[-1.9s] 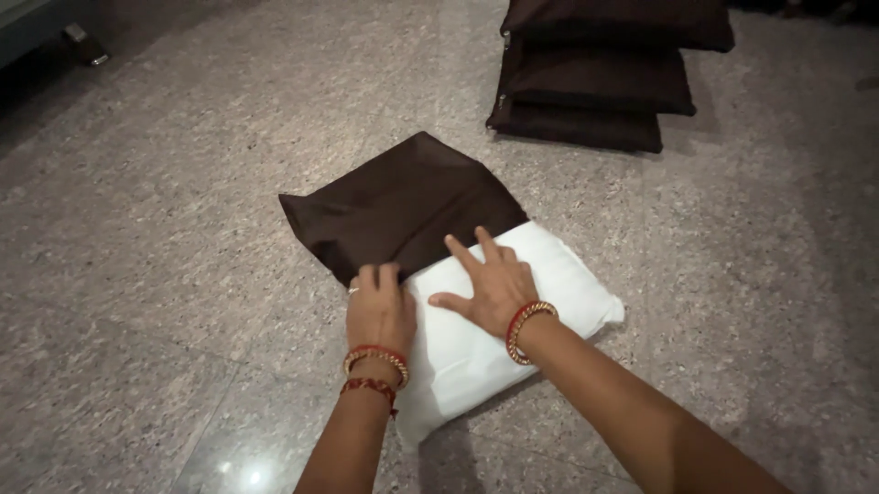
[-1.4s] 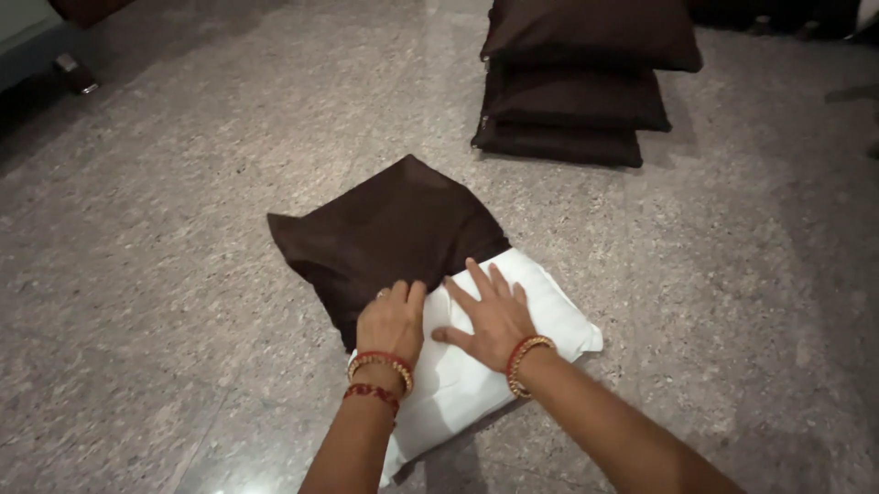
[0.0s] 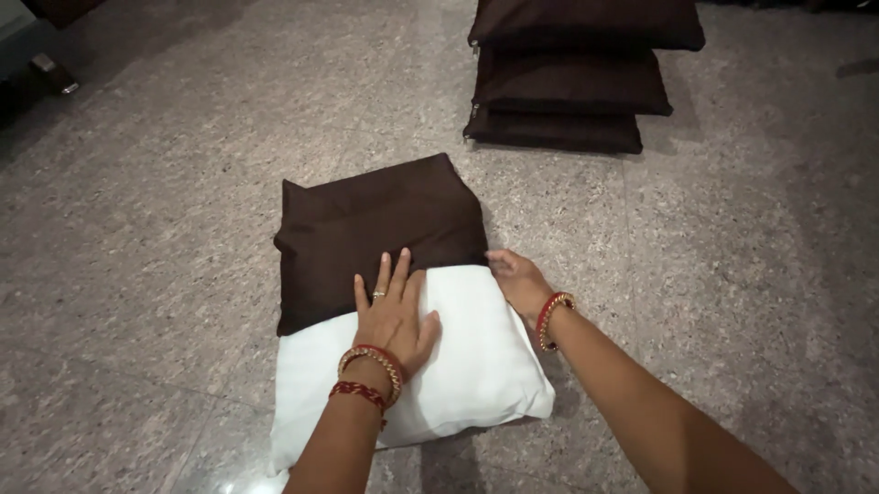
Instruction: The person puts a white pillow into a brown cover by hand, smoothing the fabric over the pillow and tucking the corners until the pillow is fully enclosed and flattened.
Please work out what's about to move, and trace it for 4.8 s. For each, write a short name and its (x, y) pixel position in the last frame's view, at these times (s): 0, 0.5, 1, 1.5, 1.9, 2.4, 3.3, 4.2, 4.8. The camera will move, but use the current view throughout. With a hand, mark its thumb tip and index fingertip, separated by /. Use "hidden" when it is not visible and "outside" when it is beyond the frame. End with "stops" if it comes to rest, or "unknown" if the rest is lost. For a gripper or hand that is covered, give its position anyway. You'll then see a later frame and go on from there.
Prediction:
white pillow: (433, 357) (382, 354) (358, 362) (358, 361) (341, 349) (361, 357) (403, 374) (457, 346) (471, 305)
brown pillow cover: (380, 231) (372, 239) (372, 238) (375, 236) (376, 223) (392, 240) (394, 245) (407, 240) (386, 229)
left hand: (432, 317)/(417, 272) (498, 388)/(456, 286) (456, 336)/(428, 285) (466, 352)/(455, 304) (418, 301)/(412, 266) (469, 340)/(449, 310) (332, 315)/(332, 303) (316, 299)/(315, 295) (356, 319)/(344, 318)
right hand: (487, 276)/(484, 257) (480, 258)/(479, 247) (481, 297)/(475, 282) (481, 291)/(485, 278) (466, 271)/(465, 258) (501, 288)/(491, 278) (401, 333)/(407, 288) (342, 379)/(337, 318) (386, 312)/(413, 296)

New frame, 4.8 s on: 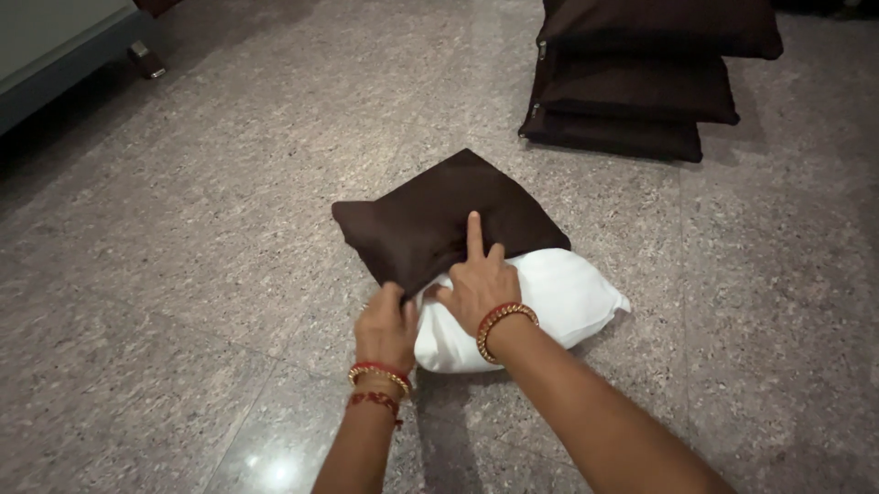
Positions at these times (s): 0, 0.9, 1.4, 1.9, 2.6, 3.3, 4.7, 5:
white pillow: (522, 299) (500, 312) (506, 301) (497, 292) (471, 262) (468, 242) (488, 301) (489, 327)
brown pillow cover: (446, 220) (440, 224) (423, 228) (419, 219) (382, 121) (406, 108) (397, 170) (398, 208)
left hand: (411, 302)/(400, 300) (388, 293)/(390, 301) (408, 294)/(397, 299) (381, 294)/(377, 310) (449, 183)/(432, 168) (405, 200)/(399, 186) (496, 174)/(495, 168) (518, 226)/(519, 220)
right hand: (440, 297)/(466, 285) (442, 388)/(412, 291) (455, 329)/(448, 287) (427, 360)/(420, 276) (473, 237)/(490, 183) (454, 259)/(526, 164) (485, 246)/(527, 179) (516, 259)/(525, 234)

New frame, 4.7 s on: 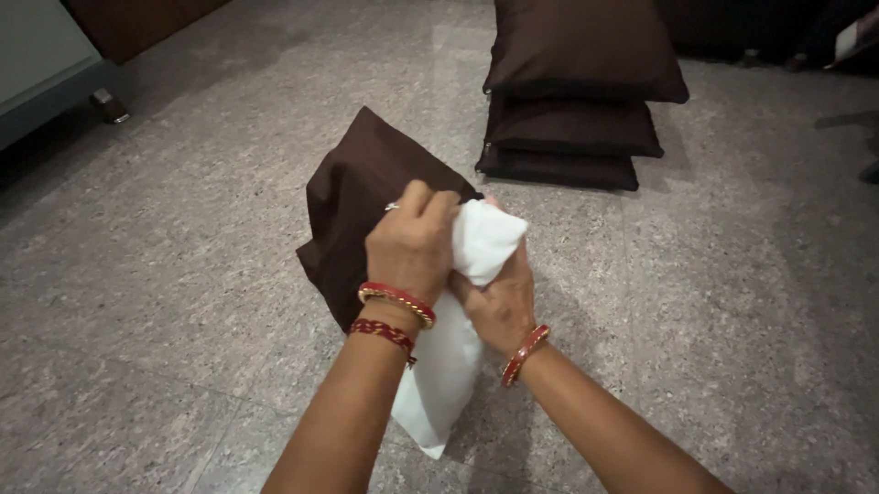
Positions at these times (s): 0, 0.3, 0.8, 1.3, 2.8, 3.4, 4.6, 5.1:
white pillow: (453, 322) (460, 348) (460, 320) (465, 346) (436, 319) (434, 292) (516, 276) (479, 323)
brown pillow cover: (364, 206) (369, 239) (376, 261) (364, 271) (386, 248) (391, 225) (354, 207) (397, 265)
left hand: (453, 206)/(452, 202) (481, 252)/(482, 246) (429, 287)/(435, 272) (466, 261)/(471, 256) (347, 315)/(332, 295) (366, 261)/(357, 236) (504, 212)/(506, 214) (455, 314)/(458, 277)
right hand: (448, 271)/(483, 210) (482, 282)/(490, 258) (485, 278)/(493, 265) (484, 288)/(483, 271) (467, 340)/(450, 295) (446, 300)/(435, 267) (448, 265)/(455, 243) (490, 289)/(491, 289)

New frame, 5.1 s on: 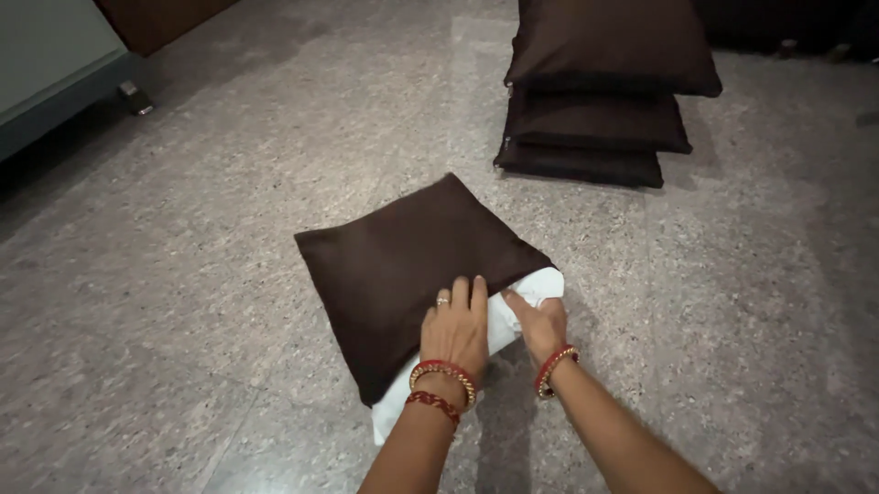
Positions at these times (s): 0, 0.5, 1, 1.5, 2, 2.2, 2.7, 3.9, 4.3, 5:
white pillow: (494, 327) (495, 328) (482, 345) (463, 333) (435, 275) (436, 262) (450, 248) (451, 213) (454, 203) (487, 185)
brown pillow cover: (412, 268) (402, 272) (403, 278) (410, 258) (442, 331) (466, 306) (475, 301) (460, 289) (452, 280) (428, 275)
left hand: (471, 318)/(474, 280) (481, 296)/(480, 291) (438, 335)/(442, 319) (388, 321)/(397, 294) (349, 222)/(365, 212) (316, 226)/(322, 219) (306, 233)/(310, 224) (320, 208)/(320, 213) (335, 182)/(329, 197) (334, 189)/(332, 179)
right hand: (506, 292)/(507, 293) (505, 295)/(503, 297) (540, 288)/(533, 296) (541, 279)/(551, 250) (536, 208)/(543, 204) (558, 166)/(560, 164) (613, 207)/(610, 199) (604, 154)/(603, 171) (589, 143)/(595, 141) (406, 199)/(407, 178)

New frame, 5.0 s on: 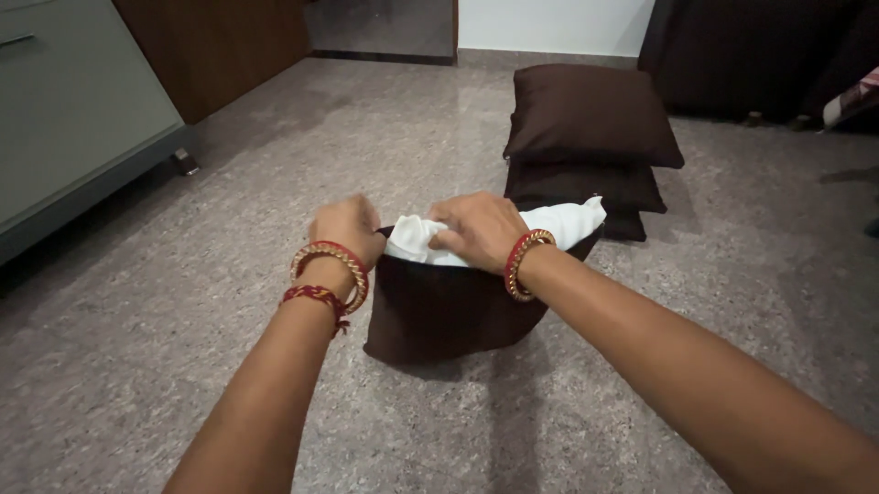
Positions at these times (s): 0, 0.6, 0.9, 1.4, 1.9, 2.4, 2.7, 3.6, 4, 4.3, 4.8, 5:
white pillow: (494, 231) (503, 232) (512, 232) (510, 237) (440, 251) (451, 241) (447, 210) (443, 198) (446, 237) (447, 244) (441, 255) (445, 258)
brown pillow cover: (446, 305) (453, 310) (452, 308) (454, 305) (446, 313) (449, 307) (452, 282) (448, 272) (444, 299) (443, 304) (447, 309) (445, 312)
left hand: (373, 234)/(372, 226) (383, 241)/(389, 231) (395, 236)/(400, 215) (405, 235)/(392, 222) (350, 254)/(336, 245) (343, 257)/(333, 247) (335, 231)/(331, 217) (321, 222)/(323, 215) (344, 248)/(330, 246) (356, 264)/(349, 249) (350, 306)/(348, 271) (350, 291)/(342, 274)
right hand: (432, 241)/(432, 225) (426, 247)/(422, 222) (428, 249)/(421, 231) (419, 249)/(411, 225) (512, 262)/(506, 228) (564, 228)/(544, 210) (560, 185)/(557, 181) (574, 188)/(561, 186) (564, 206)/(538, 196) (555, 236)/(530, 206) (550, 219)/(551, 215) (551, 239)/(539, 215)

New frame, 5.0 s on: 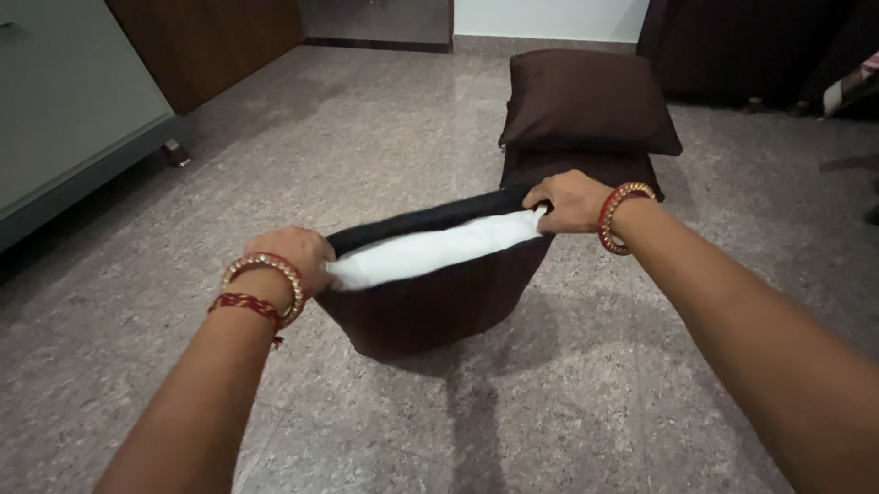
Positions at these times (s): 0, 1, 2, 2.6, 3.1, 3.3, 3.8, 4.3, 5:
white pillow: (433, 250) (428, 225) (426, 230) (428, 155) (430, 203) (432, 212) (437, 215) (433, 218) (444, 294)
brown pillow cover: (433, 305) (435, 288) (429, 305) (425, 240) (446, 283) (434, 283) (435, 279) (435, 287) (443, 262)
left hand: (335, 285)/(328, 267) (311, 242)/(292, 248) (292, 245)/(291, 243) (288, 188)/(289, 168) (309, 223)/(311, 207) (306, 202)/(298, 205) (308, 229)/(299, 207) (310, 235)/(314, 220) (322, 304)/(338, 297)
right hand: (540, 230)/(528, 205) (550, 209)/(559, 202) (539, 216)/(546, 207) (567, 150)/(550, 147) (567, 168)/(544, 168) (570, 179)/(547, 177) (573, 199)/(543, 193) (565, 181)/(544, 168) (557, 265)/(550, 263)

